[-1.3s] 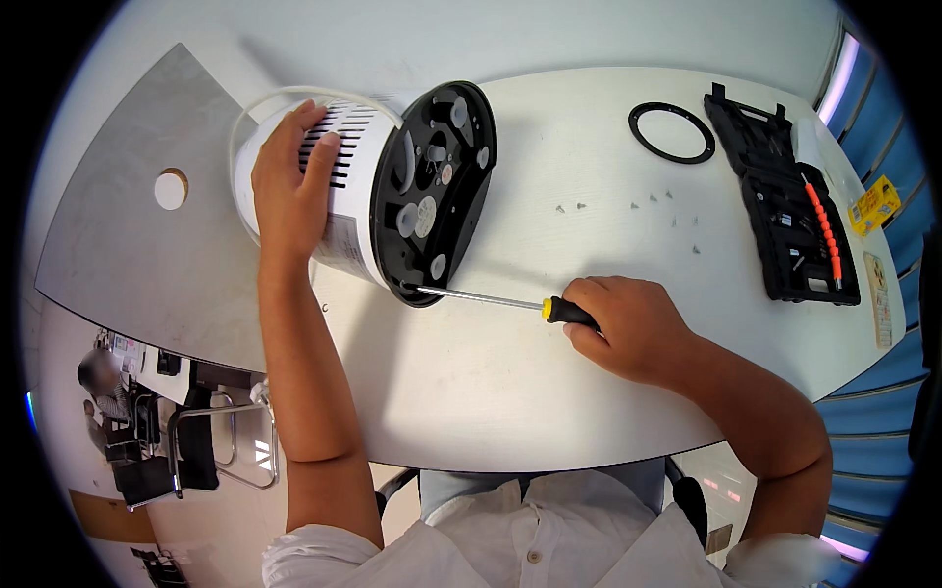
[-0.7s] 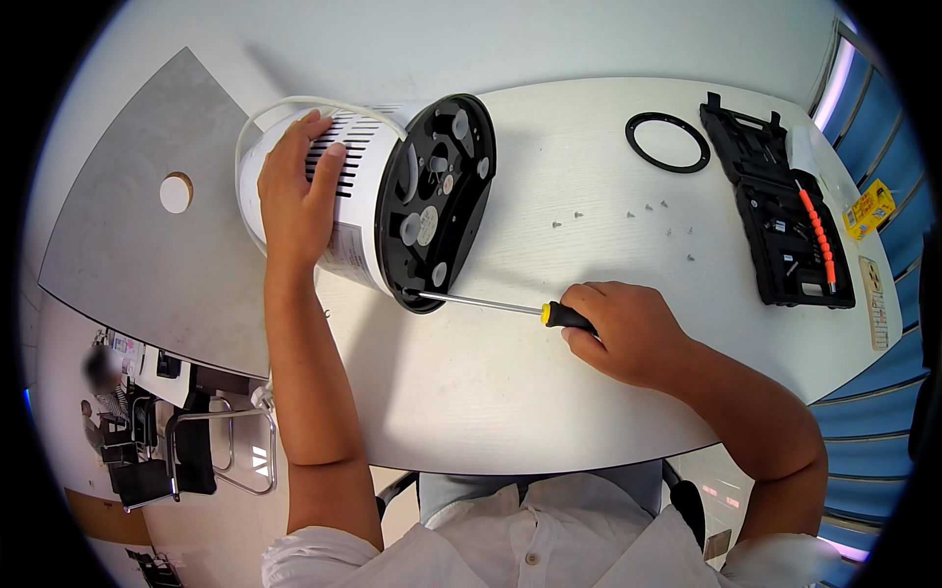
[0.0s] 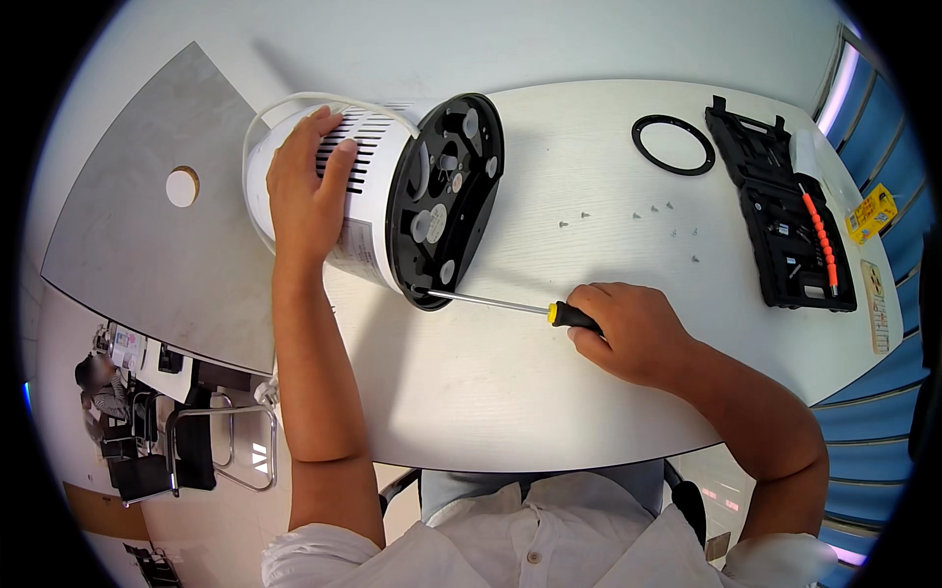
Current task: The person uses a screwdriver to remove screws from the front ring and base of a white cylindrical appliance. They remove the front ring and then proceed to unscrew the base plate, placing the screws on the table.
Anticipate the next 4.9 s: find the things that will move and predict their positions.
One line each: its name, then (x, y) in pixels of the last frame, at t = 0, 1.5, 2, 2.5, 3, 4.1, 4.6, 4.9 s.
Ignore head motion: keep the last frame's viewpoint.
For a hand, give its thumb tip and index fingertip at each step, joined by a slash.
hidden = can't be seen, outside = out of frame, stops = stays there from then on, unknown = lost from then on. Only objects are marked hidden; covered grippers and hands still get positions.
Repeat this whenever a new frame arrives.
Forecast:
right hand: (578, 331)/(583, 314) (574, 340)/(579, 316) (570, 345)/(581, 331) (583, 322)/(582, 311) (583, 357)/(579, 337) (579, 340)/(588, 308) stops

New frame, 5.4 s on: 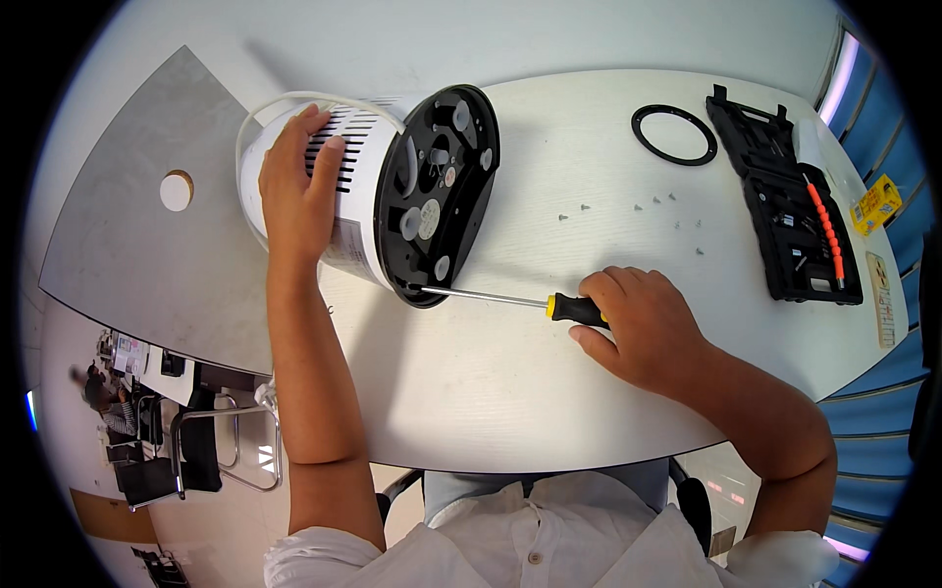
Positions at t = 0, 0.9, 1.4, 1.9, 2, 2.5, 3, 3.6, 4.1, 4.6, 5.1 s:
screwdriver with black and yellow handle: (546, 306) (548, 308) (549, 304) (553, 298) (559, 296) (558, 296) (557, 296) (564, 291) (573, 298) (565, 267) (569, 260)
small silver screw: hidden hidden hidden (424, 284) (428, 283) (427, 286) (426, 284) (564, 247) stops
left hand: (332, 138)/(324, 114) (333, 138)/(324, 115) (331, 138)/(322, 114) (336, 139)/(326, 114) (334, 140)/(325, 116) (335, 138)/(325, 117) (335, 138)/(326, 115) (337, 138)/(326, 113) (325, 158)/(315, 128) (336, 125)/(333, 110) (333, 129)/(349, 100)
right hand: (583, 336)/(594, 304) (586, 329)/(594, 298) (583, 330)/(589, 300) (595, 320)/(597, 295) (602, 316)/(602, 292) (602, 316)/(596, 292) (598, 316)/(594, 291) (607, 312)/(607, 289) (607, 316)/(614, 299) (614, 297)/(609, 284) (614, 291)/(608, 277)

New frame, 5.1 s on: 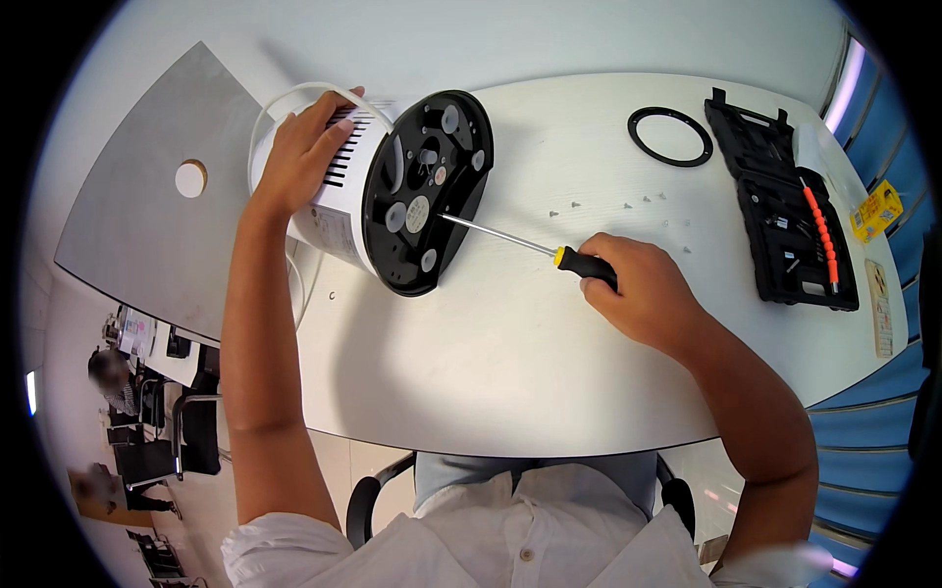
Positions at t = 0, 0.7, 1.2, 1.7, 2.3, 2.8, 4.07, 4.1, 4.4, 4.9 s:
white cylindrical appliance with black base: (371, 188) (360, 221) (374, 219) (377, 218) (375, 220) (373, 224) (357, 222) stops
screwdriver with black and yellow handle: (555, 254) (533, 280) (539, 288) (540, 286) (538, 285) (536, 295) (543, 290) stops
left hand: (338, 127)/(354, 100) (324, 147)/(347, 125) (347, 130)/(367, 116) (350, 127)/(365, 115) (347, 132)/(364, 117) (342, 135)/(356, 120) stops
right hand: (598, 285)/(593, 271) (573, 310)/(575, 296) (580, 314)/(585, 303) (582, 311)/(586, 300) (579, 312)/(583, 300) (570, 323)/(584, 320) (581, 317)/(591, 300) (580, 318)/(590, 299) (585, 321)/(592, 299) (588, 309)/(590, 293)

